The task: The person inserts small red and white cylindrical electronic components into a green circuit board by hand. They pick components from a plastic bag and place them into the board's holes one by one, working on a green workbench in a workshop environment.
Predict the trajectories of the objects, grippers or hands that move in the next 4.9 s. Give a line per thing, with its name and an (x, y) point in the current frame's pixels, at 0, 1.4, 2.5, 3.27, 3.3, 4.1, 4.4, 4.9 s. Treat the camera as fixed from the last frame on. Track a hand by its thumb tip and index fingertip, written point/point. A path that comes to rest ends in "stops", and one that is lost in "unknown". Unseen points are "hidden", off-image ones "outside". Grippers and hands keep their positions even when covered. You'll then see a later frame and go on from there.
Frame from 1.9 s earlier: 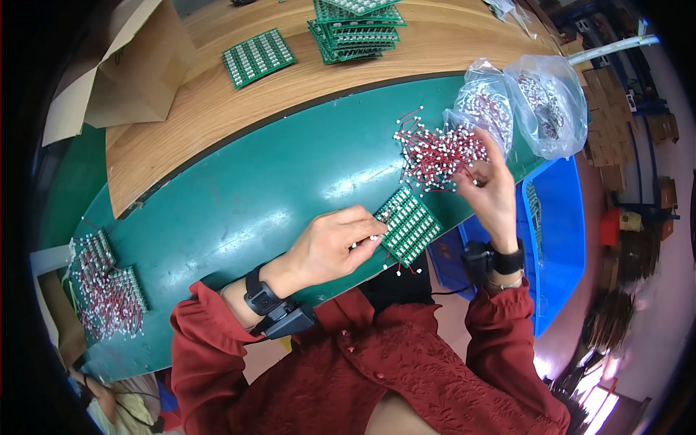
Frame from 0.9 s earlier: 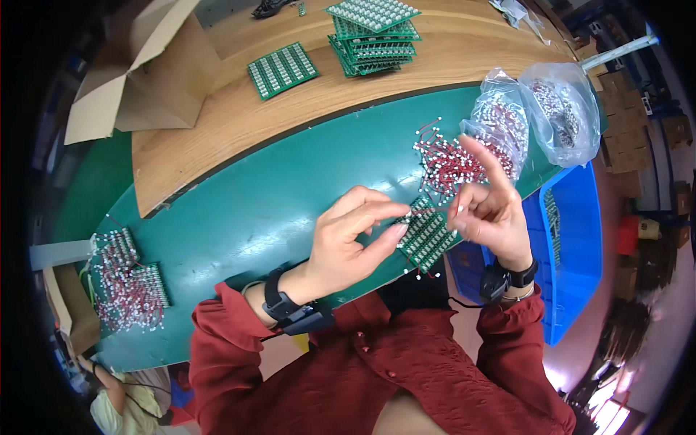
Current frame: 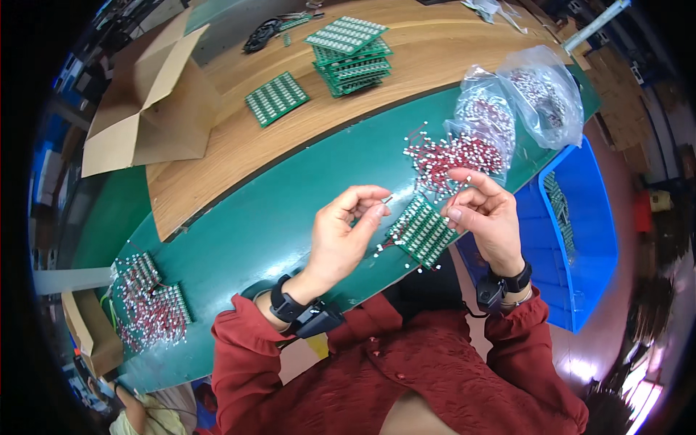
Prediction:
left hand: (382, 208)/(387, 195) (399, 235)/(409, 231) (402, 236)/(413, 231) (404, 238)/(414, 231) (405, 238)/(414, 231) (394, 237)/(404, 234) stops
right hand: (450, 212)/(454, 164) (459, 205)/(458, 205) (439, 207)/(437, 203) (436, 209)/(435, 205) (436, 209)/(435, 205) (445, 205)/(440, 196) (478, 203)/(475, 195) (481, 204)/(475, 194)

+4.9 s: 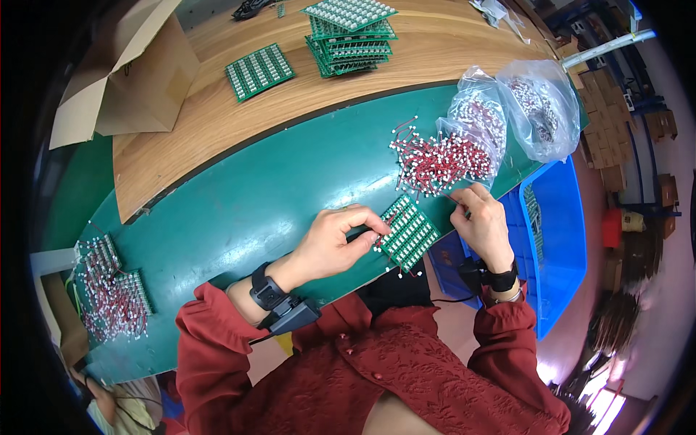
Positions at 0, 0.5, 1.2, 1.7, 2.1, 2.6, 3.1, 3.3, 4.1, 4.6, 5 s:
green circuit board with white sockets: (407, 233) (407, 232) (406, 233) (407, 232) (405, 234) (405, 236) (399, 249) (402, 244) stops
red wire with white connectors: (452, 198) (448, 194) (449, 197) (442, 196) (425, 196) (419, 199) hidden hidden hidden hidden hidden
right hand: (461, 207)/(456, 197) (442, 201)/(438, 200) (442, 201)/(445, 201) (427, 209)/(430, 208) (420, 204)/(421, 200) (417, 203)/(416, 201) (408, 213)/(411, 213) (409, 210)/(410, 206) (417, 204)/(420, 198) stops

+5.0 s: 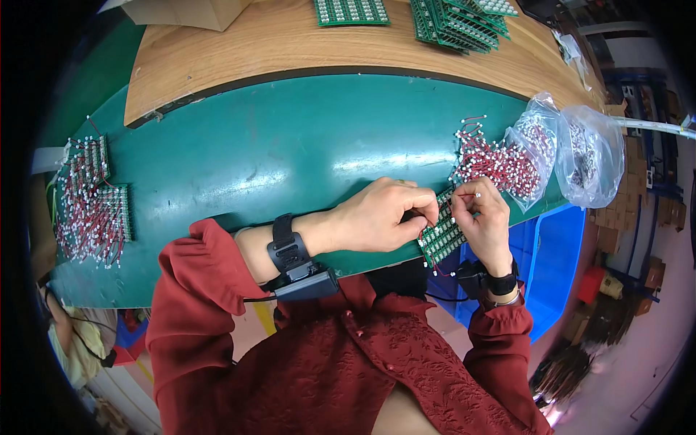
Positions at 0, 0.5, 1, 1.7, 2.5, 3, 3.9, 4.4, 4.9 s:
green circuit board with white sockets: (442, 231) (443, 235) (440, 235) (436, 239) (432, 242) (434, 235) (441, 234) stops
red wire with white connectors: hidden hidden hidden hidden hidden hidden (480, 200) (493, 184) (488, 196)
right hand: (454, 199)/(460, 195) (457, 200)/(458, 196) (454, 207)/(455, 201) (457, 207)/(458, 204) (445, 214)/(446, 207) (454, 222)/(454, 211) (489, 202)/(490, 203) (502, 184)/(497, 170) (494, 200)/(491, 191)

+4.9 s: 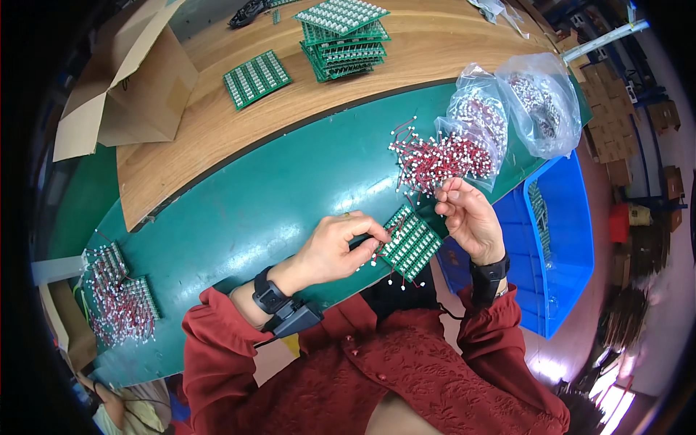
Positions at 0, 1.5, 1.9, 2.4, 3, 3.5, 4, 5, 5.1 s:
green circuit board with white sockets: (409, 244) (411, 244) (413, 242) (415, 243) (415, 246) (393, 262) (404, 241) stops
red wire with white connectors: (446, 190) (449, 199) (437, 198) (434, 201) (424, 204) hidden hidden hidden hidden
left hand: (372, 244)/(384, 240) (377, 244)/(388, 241) (380, 245)/(390, 241) (382, 245)/(392, 241) (382, 246)/(391, 242) (370, 246)/(378, 242) (361, 231)/(370, 230) (368, 235)/(376, 231) (370, 236)/(378, 231)
right hand: (453, 192)/(446, 185) (439, 207)/(442, 206) (424, 210)/(427, 208) (422, 210)/(425, 208) (420, 213)/(422, 209) (400, 226)/(405, 222) (455, 209)/(454, 198) (443, 214)/(440, 203) (439, 216)/(436, 204)

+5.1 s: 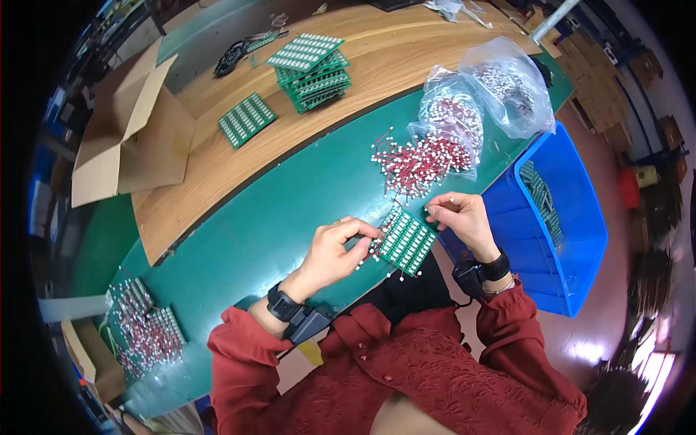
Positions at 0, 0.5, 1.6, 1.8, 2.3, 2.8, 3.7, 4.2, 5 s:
green circuit board with white sockets: (406, 240) (403, 241) (396, 235) (396, 235) (395, 236) (392, 230) (391, 254) stops
red wire with white connectors: (438, 204) (441, 213) (410, 245) (410, 246) (403, 247) hidden hidden hidden hidden
red wire with white connectors: hidden hidden hidden hidden hidden hidden (328, 210) (371, 200) (387, 221)
left hand: (367, 243)/(374, 238) (369, 242)/(379, 236) (377, 240)/(383, 234) (377, 244)/(385, 238) (378, 245)/(383, 239) (368, 235)/(374, 227) (323, 205)/(329, 196) (358, 225)/(354, 215) (368, 235)/(369, 224)
right hand: (431, 214)/(427, 204) (433, 219)/(434, 216) (407, 249)/(406, 245) (406, 250)/(406, 246) (403, 248)/(405, 244) (398, 249)/(399, 244) (332, 226)/(332, 227) (368, 208)/(365, 211) (388, 227)/(390, 223)

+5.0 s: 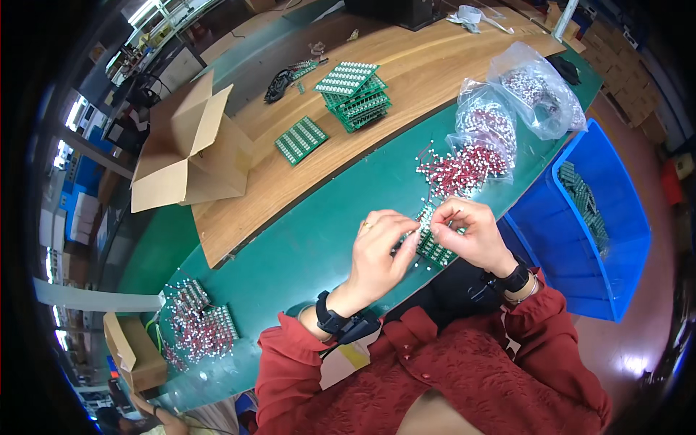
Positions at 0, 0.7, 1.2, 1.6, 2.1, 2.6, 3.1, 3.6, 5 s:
green circuit board with white sockets: (436, 241) (426, 236) (420, 237) (419, 240) (435, 218) (445, 235) (443, 234) (444, 235) (425, 239)
red wire with white connectors: (432, 224) (443, 224) (446, 226) (439, 230) hidden hidden hidden hidden hidden
red wire with white connectors: hidden hidden hidden hidden hidden (463, 198) (467, 193) (474, 204) (446, 225)
right hand: (432, 229)/(435, 226) (437, 233)/(439, 231) (442, 233)/(442, 231) (437, 236)/(439, 233) (427, 245)/(427, 239) (465, 209)/(467, 204) (472, 199)/(473, 196) (471, 208)/(469, 204) (440, 233)/(442, 230)

